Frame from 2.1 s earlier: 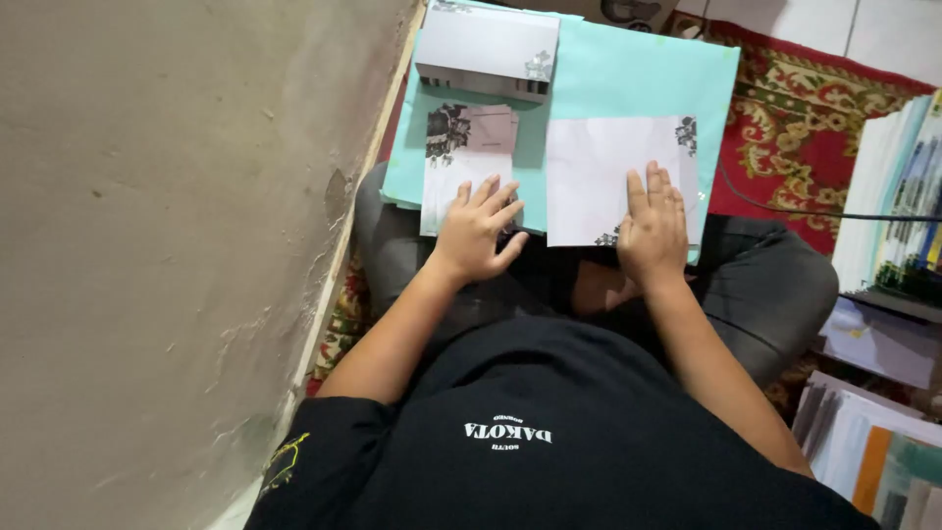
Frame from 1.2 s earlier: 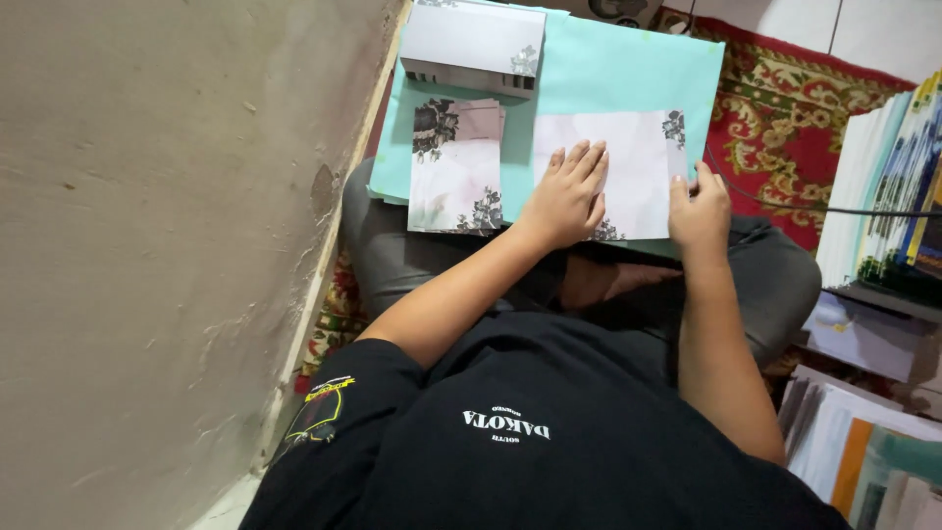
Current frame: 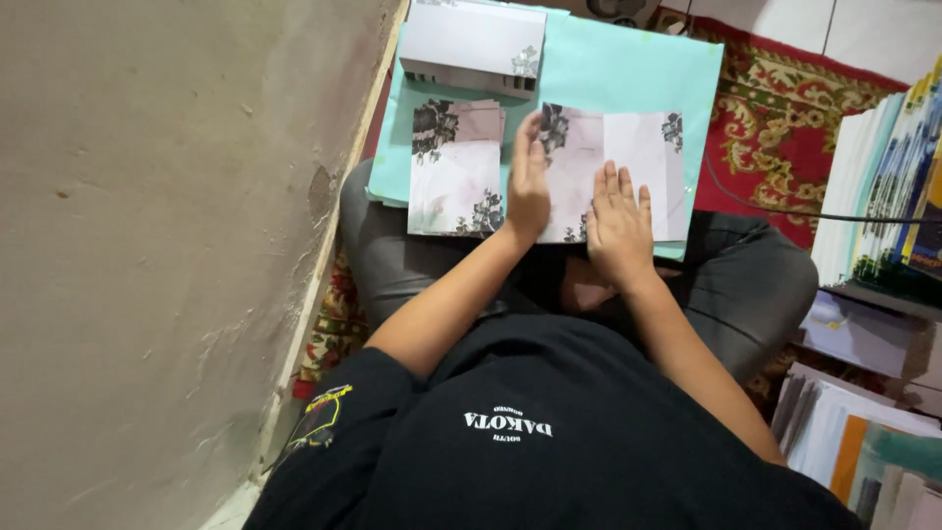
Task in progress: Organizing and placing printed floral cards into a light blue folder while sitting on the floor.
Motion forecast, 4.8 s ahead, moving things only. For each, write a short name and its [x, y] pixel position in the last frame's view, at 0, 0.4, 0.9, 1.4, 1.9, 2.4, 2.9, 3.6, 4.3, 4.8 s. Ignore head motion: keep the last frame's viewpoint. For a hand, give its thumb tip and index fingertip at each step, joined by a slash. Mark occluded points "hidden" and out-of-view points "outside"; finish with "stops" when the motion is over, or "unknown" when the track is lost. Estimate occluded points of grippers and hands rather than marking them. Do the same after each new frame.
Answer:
pale pink floral card: [571, 174] [564, 180] [563, 181] [562, 185] [563, 181] [559, 182] [558, 182] [559, 207] [459, 170] [459, 170]
pale pink floral card: [639, 155] [639, 155] [639, 155] [639, 155] [639, 155] [639, 155] [639, 155] [639, 155] [639, 155] [610, 174]
left hand: [535, 149]/[543, 114] [606, 166]/[599, 126] [587, 165]/[595, 123] [594, 160]/[592, 126] [598, 155]/[602, 112] [586, 153]/[582, 111] [588, 150]/[582, 111] [565, 258]/[601, 233] [568, 216]/[581, 175] [603, 196]/[604, 153]
right hand: [587, 213]/[597, 172] [598, 226]/[598, 178] [602, 172]/[593, 129] [606, 208]/[593, 161] [605, 236]/[607, 187] [592, 162]/[599, 123] [598, 187]/[598, 143] [623, 143]/[621, 111] [639, 194]/[665, 158] [635, 210]/[678, 181]

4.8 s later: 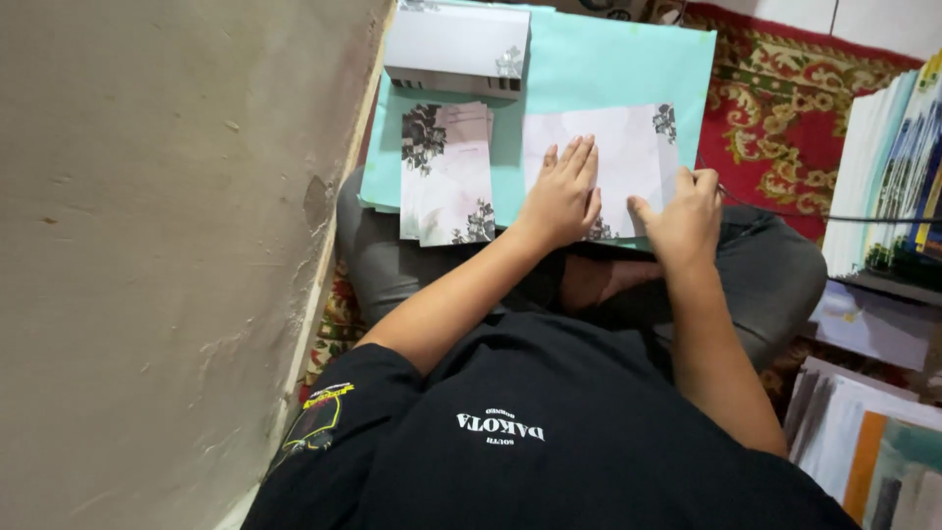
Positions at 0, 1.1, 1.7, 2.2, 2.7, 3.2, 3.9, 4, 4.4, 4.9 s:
pale pink floral card: [598, 174] [551, 177] [554, 177] [555, 175] [555, 177] [552, 175] [550, 209] [539, 225] [499, 163] [446, 172]
left hand: [599, 193]/[598, 149] [584, 162]/[584, 116] [577, 162]/[576, 115] [586, 150]/[589, 109] [592, 165]/[596, 127] [582, 148]/[573, 106] [566, 281]/[596, 214] [538, 299]/[588, 234] [521, 238]/[537, 211] [501, 230]/[490, 183]
right hand: [634, 205]/[677, 174] [599, 224]/[590, 176] [602, 218]/[589, 173] [592, 163]/[595, 118] [600, 219]/[600, 169] [587, 159]/[590, 118] [610, 225]/[609, 189] [609, 222]/[609, 188] [624, 210]/[624, 185] [621, 208]/[652, 186]

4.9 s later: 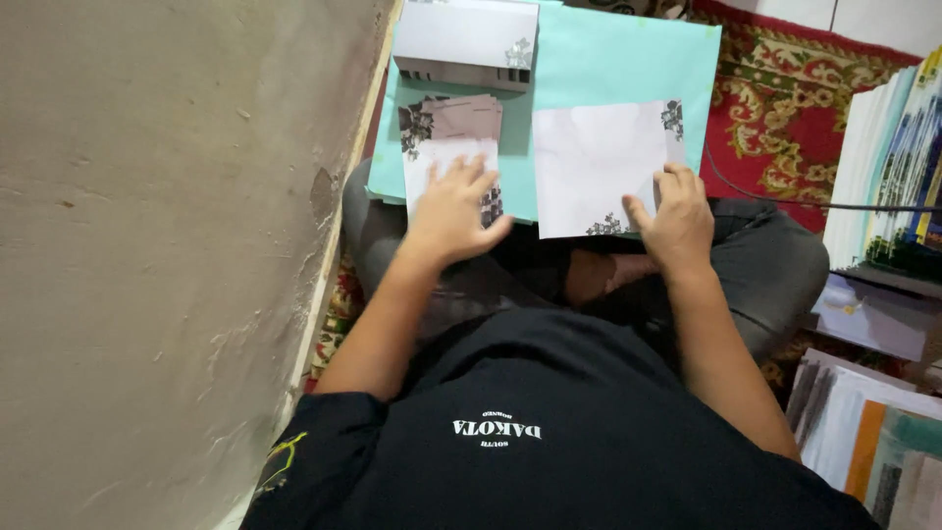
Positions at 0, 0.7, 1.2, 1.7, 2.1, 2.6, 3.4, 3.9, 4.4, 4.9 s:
pale pink floral card: [608, 169] [606, 167] [596, 161] [563, 166] stops
left hand: [508, 222]/[497, 175] [606, 195]/[603, 146] [592, 193]/[598, 142] [588, 159]/[588, 124] [586, 157]/[589, 114] [600, 171]/[601, 127] [590, 189]/[591, 145] [593, 161]/[593, 117] [584, 171]/[582, 127] [590, 164]/[588, 119]
right hand: [626, 201]/[656, 180] [617, 201]/[663, 169] [619, 207]/[604, 166] [603, 206]/[598, 172] [600, 167]/[591, 125] [603, 225]/[603, 175] [604, 178]/[599, 132] [606, 209]/[602, 164] [605, 220]/[590, 170] [602, 190]/[596, 145]

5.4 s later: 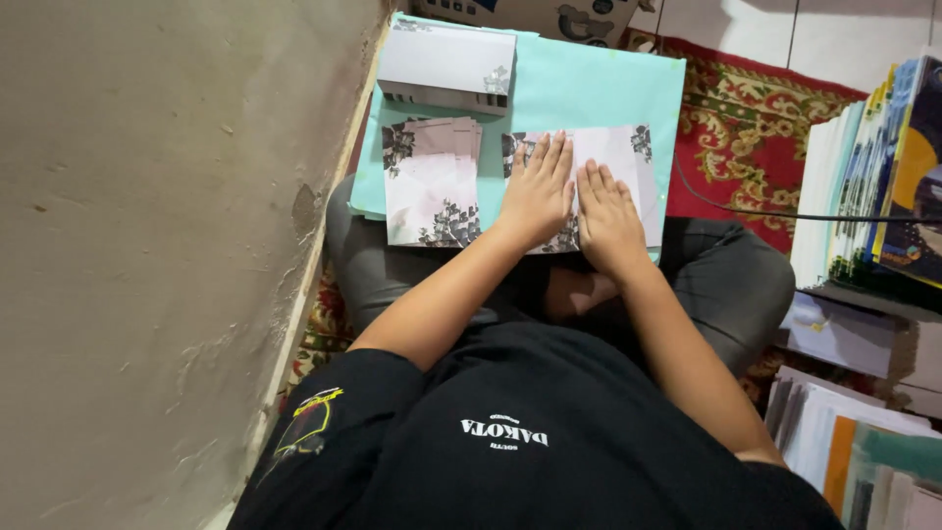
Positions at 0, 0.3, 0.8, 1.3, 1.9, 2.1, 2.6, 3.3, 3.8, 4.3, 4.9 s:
pale pink floral card: [539, 191] [544, 191] [540, 193] [535, 211] [428, 181] stops
pale pink floral card: [618, 163] [618, 163] [618, 163] [618, 163] [618, 163] [618, 163] [582, 186] [574, 178] [536, 183] stops
left hand: [573, 185]/[570, 145] [577, 145]/[578, 109] [574, 225]/[570, 182] [533, 255]/[557, 226] [510, 212]/[487, 178] [575, 194]/[580, 159] [579, 200]/[576, 155] [578, 198]/[577, 153] [527, 161]/[508, 114] [567, 179]/[567, 139] [565, 180]/[565, 139]
right hand: [580, 213]/[580, 170] [584, 234]/[584, 190] [575, 167]/[569, 124] [611, 143]/[609, 111] [605, 146]/[611, 116] [601, 141]/[599, 124] [613, 180]/[624, 158] [648, 194]/[616, 180] [568, 230]/[575, 189] [573, 238]/[572, 196] [582, 242]/[573, 198]

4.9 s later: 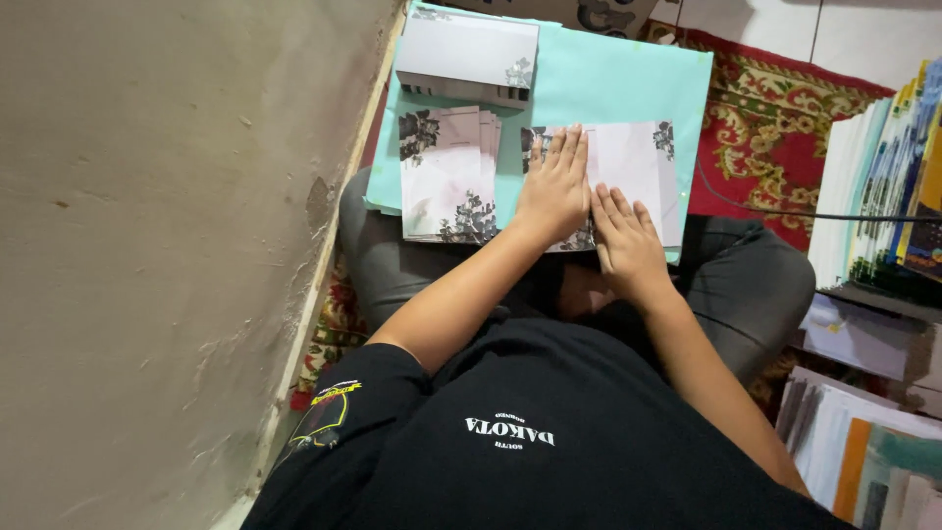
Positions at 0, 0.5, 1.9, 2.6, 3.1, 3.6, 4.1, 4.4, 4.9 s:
pale pink floral card: [558, 188] [560, 190] [558, 188] [561, 216] [448, 174] stops
pale pink floral card: [629, 165] [629, 165] [629, 165] [629, 165] [629, 165] [629, 165] [618, 190] [616, 188] [587, 183]
left hand: [585, 178]/[586, 136] [598, 164]/[597, 125] [589, 145]/[591, 107] [561, 278]/[597, 248] [524, 236]/[514, 193] [599, 204]/[606, 164] [606, 211]/[601, 162] [603, 209]/[598, 160] [590, 206]/[593, 168]
right hand: [600, 241]/[592, 196] [597, 205]/[597, 162] [597, 211]/[600, 169] [617, 205]/[608, 177] [611, 212]/[610, 181] [628, 213]/[659, 182] [637, 207]/[682, 171] [637, 209]/[685, 172] [606, 203]/[592, 177]

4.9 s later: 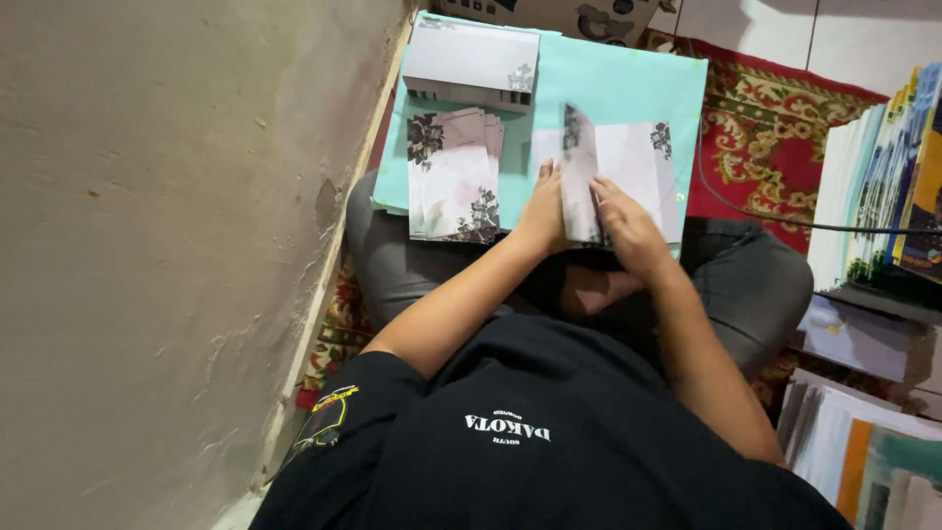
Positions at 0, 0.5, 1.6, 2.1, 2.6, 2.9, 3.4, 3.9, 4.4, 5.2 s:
pale pink floral card: [581, 180] [558, 190] [554, 186] [555, 187] [551, 186] [553, 186] [558, 187] stops
left hand: [589, 209]/[592, 171] [592, 182]/[591, 142] [586, 171]/[586, 130] [585, 168]/[586, 128] [581, 165]/[576, 124] [583, 164]/[582, 121] [589, 163]/[592, 125] [592, 190]/[598, 155] [592, 176]/[595, 139] [591, 178]/[595, 138]
right hand: [604, 205]/[590, 180] [602, 231]/[592, 189] [602, 220]/[597, 177] [588, 184]/[593, 148] [583, 170]/[581, 132] [601, 237]/[597, 193] [595, 196]/[594, 154] [597, 224]/[595, 178] [598, 209]/[595, 167] [600, 230]/[598, 184]

